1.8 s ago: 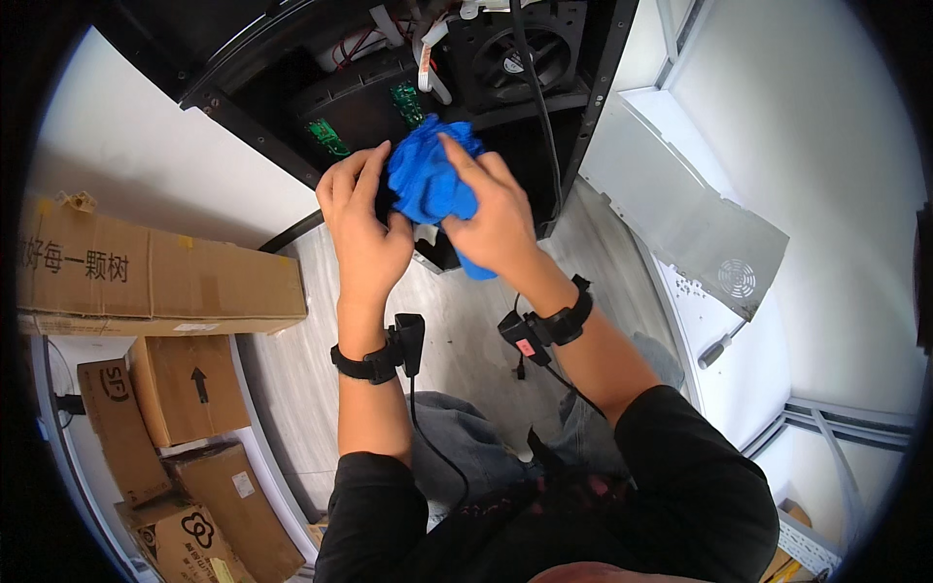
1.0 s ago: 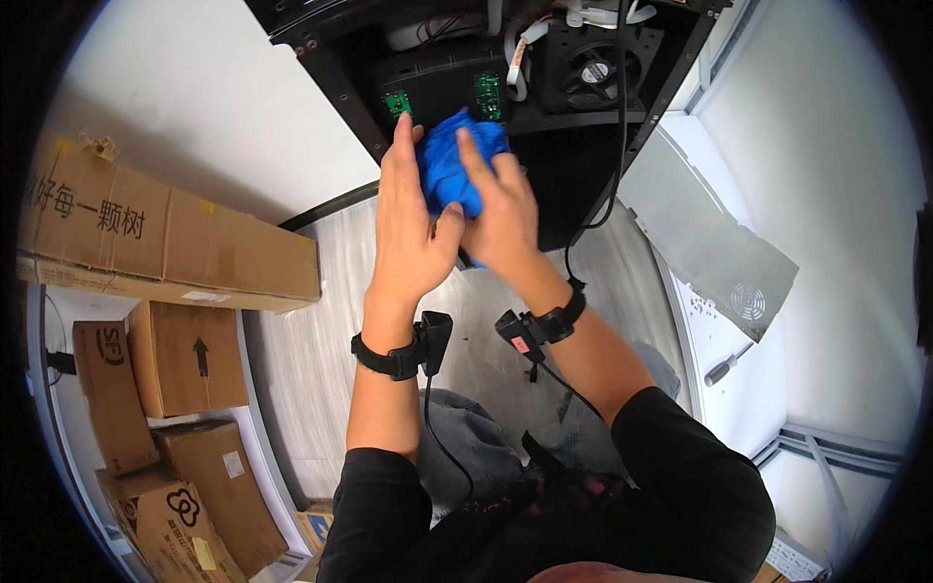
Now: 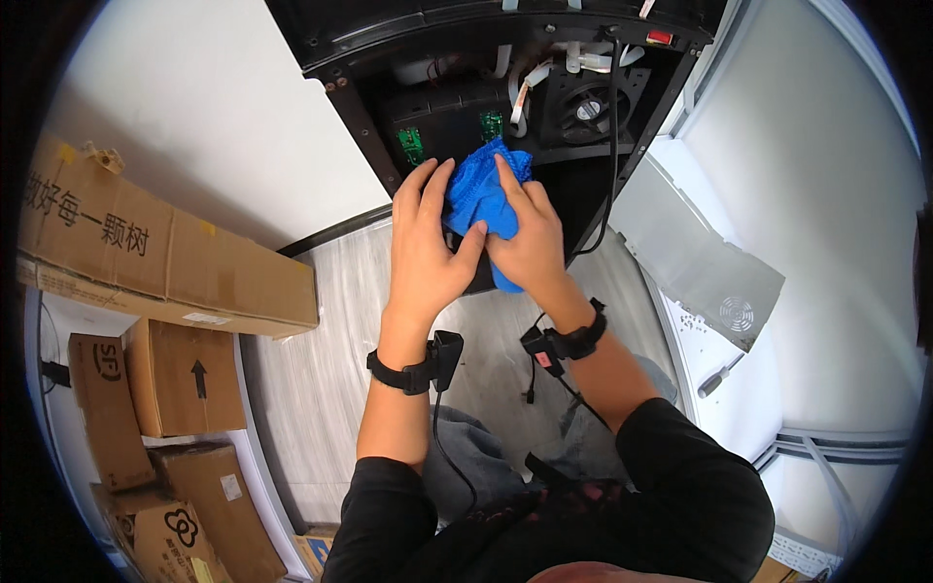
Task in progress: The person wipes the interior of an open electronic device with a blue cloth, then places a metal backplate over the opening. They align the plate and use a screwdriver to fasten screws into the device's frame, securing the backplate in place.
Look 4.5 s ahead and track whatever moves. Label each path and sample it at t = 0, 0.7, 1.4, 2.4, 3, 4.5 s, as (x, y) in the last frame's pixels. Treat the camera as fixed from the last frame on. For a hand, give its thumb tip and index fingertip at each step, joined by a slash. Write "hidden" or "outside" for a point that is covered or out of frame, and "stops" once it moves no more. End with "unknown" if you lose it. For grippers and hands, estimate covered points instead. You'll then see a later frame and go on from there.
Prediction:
blue cloth: (484, 192) (434, 151) (434, 151) (471, 157) (443, 156) (414, 196)
left hand: (474, 226)/(451, 163) (464, 193)/(388, 131) (459, 182)/(393, 133) (476, 193)/(428, 154) (447, 189)/(406, 155) (357, 182)/(387, 166)
right hand: (490, 228)/(498, 160) (449, 195)/(447, 104) (455, 189)/(453, 100) (496, 197)/(482, 113) (474, 187)/(458, 105) (439, 226)/(406, 158)

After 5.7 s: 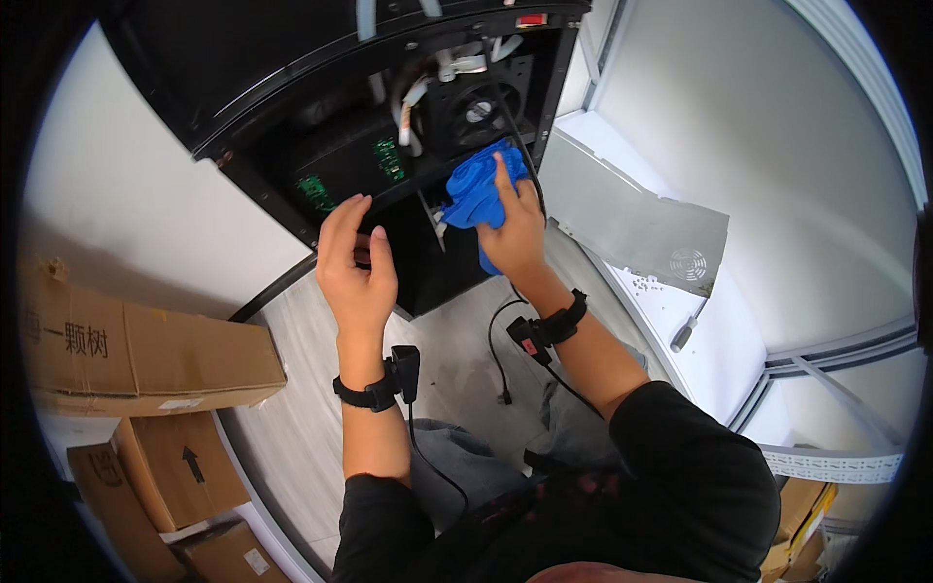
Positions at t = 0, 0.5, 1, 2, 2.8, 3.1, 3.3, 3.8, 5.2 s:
blue cloth: (480, 189) (443, 197) (486, 177) (505, 186) (509, 195) (509, 197) (507, 200) (486, 217) (381, 301)
left hand: (377, 228)/(370, 199) (419, 226)/(403, 178) (442, 217)/(424, 168) (460, 205)/(440, 157) (468, 209)/(449, 161) (468, 210)/(452, 160) (467, 211)/(451, 161) (464, 214)/(448, 157) (307, 287)/(336, 268)
right hand: (491, 216)/(498, 154) (460, 224)/(457, 165) (493, 207)/(503, 136) (506, 217)/(524, 159) (511, 218)/(532, 162) (506, 221)/(531, 167) (507, 224)/(531, 170) (483, 245)/(498, 195) (408, 312)/(365, 287)

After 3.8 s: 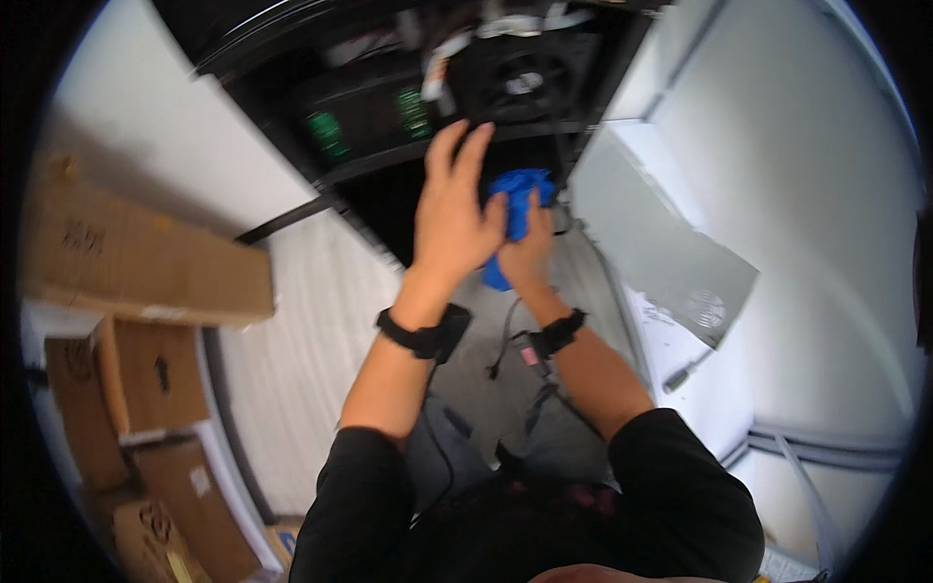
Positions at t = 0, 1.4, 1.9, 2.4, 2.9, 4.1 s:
blue cloth: (516, 201) (385, 257) (412, 273) (428, 286) (718, 265) (737, 402)
left hand: (491, 192)/(488, 126) (308, 225)/(345, 212) (334, 221)/(355, 213) (409, 259)/(410, 276) (600, 351)/(626, 323) (741, 382)/(737, 367)
right hand: (504, 228)/(534, 182) (409, 275)/(370, 239) (431, 283)/(395, 264) (437, 299)/(424, 256) (705, 276)/(735, 225) (738, 399)/(756, 394)

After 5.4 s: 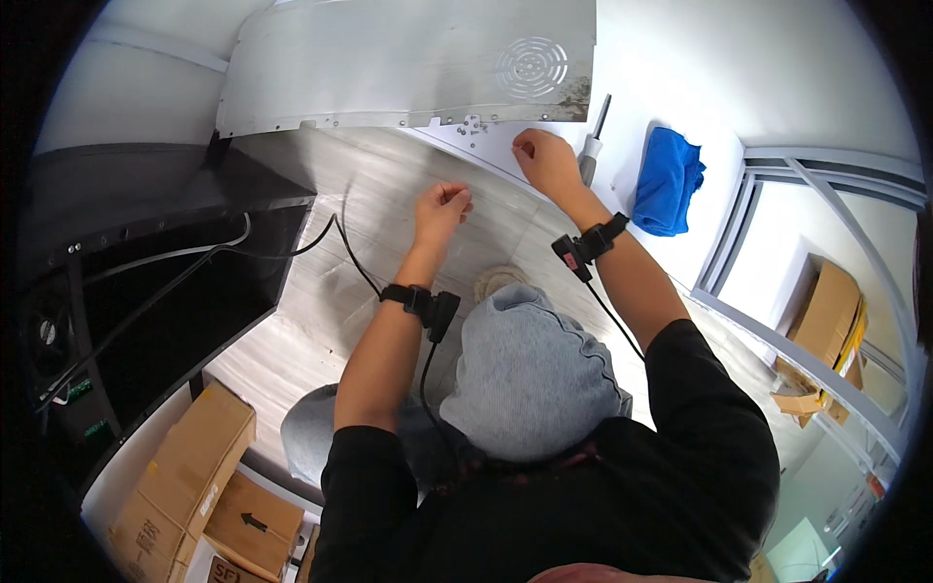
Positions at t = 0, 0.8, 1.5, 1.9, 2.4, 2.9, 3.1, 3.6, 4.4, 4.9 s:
vented metal backplate: (411, 61) (411, 61) (411, 61) (411, 61) (411, 61) (411, 61) (411, 61) (411, 61) (397, 50) (385, 27)
small screw: hidden hidden (489, 120) (483, 119) (473, 177) (444, 178) hidden hidden hidden hidden
left hand: (465, 189)/(466, 187) (428, 224)/(428, 220) (435, 214)/(438, 210) (466, 175)/(470, 170) (466, 169)/(475, 166) (438, 176)/(444, 174) (446, 167)/(451, 162) (467, 162)/(475, 161) (442, 156)/(446, 151) (336, 201)/(339, 191)
right hand: (519, 146)/(521, 142) (479, 132)/(479, 128) (484, 126)/(497, 124) (482, 122)/(495, 125) (477, 176)/(473, 172) (448, 181)/(441, 171) (450, 170)/(439, 157) (507, 156)/(499, 152) (501, 86)/(509, 85) (501, 19)/(492, 32)

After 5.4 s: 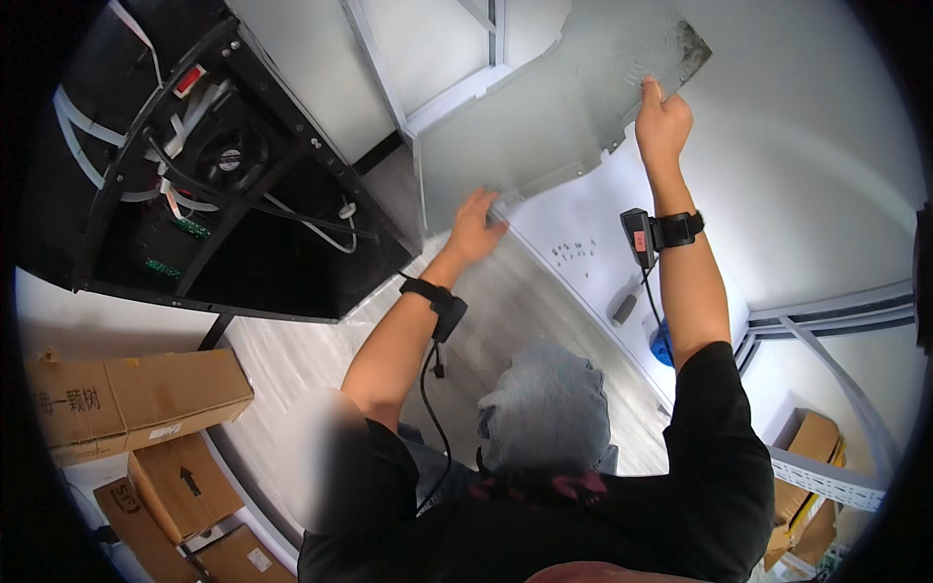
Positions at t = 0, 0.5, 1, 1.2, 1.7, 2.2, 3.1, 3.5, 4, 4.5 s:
vented metal backplate: (547, 124) (544, 131) (518, 167) (504, 167) (481, 179) (423, 211) (306, 236) (287, 247) (274, 258) (258, 267)
black power cord: (357, 233) (357, 233) (357, 233) (379, 236) (354, 278) (361, 302) (357, 266) stops
left hand: (500, 219)/(492, 191) (464, 237)/(451, 211) (400, 262)/(390, 258) (391, 236)/(382, 226) (363, 275)/(380, 281) (369, 299)/(391, 296) (213, 291)/(216, 292) (205, 286)/(210, 283) (191, 278)/(200, 279) (185, 275)/(191, 287)
right hand: (647, 78)/(651, 109) (631, 33)/(645, 53) (658, 69)/(661, 63) (636, 91)/(637, 84) (644, 124)/(640, 122) (564, 115)/(560, 114) (346, 127)/(356, 131) (334, 118)/(338, 125) (342, 109)/(352, 106) (332, 110)/(346, 108)

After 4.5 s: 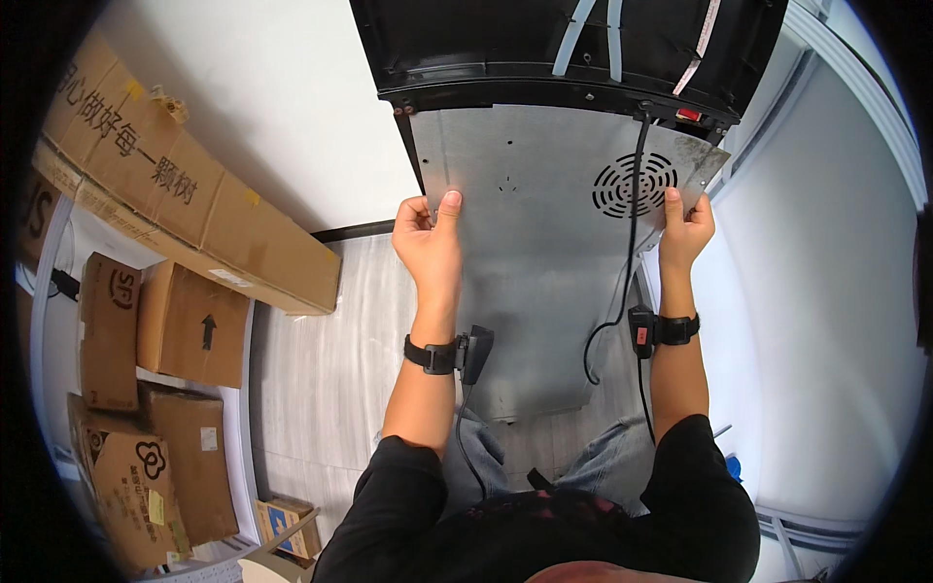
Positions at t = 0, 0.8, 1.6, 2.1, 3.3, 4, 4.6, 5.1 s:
vented metal backplate: (542, 248) (549, 252) (541, 251) (547, 248) (559, 240) (548, 238) stops
left hand: (456, 191)/(444, 204) (442, 195)/(437, 206) (436, 193)/(430, 202) (438, 189)/(430, 200) (439, 180)/(419, 201) (435, 182)/(410, 205) (462, 173)/(421, 172) (453, 174)/(420, 167)
right hand: (672, 187)/(672, 190) (690, 231)/(685, 219) (687, 215)/(679, 204) (677, 209)/(674, 207) (672, 198)/(677, 207) (666, 198)/(673, 205) (685, 199)/(689, 207) (685, 199)/(689, 207)

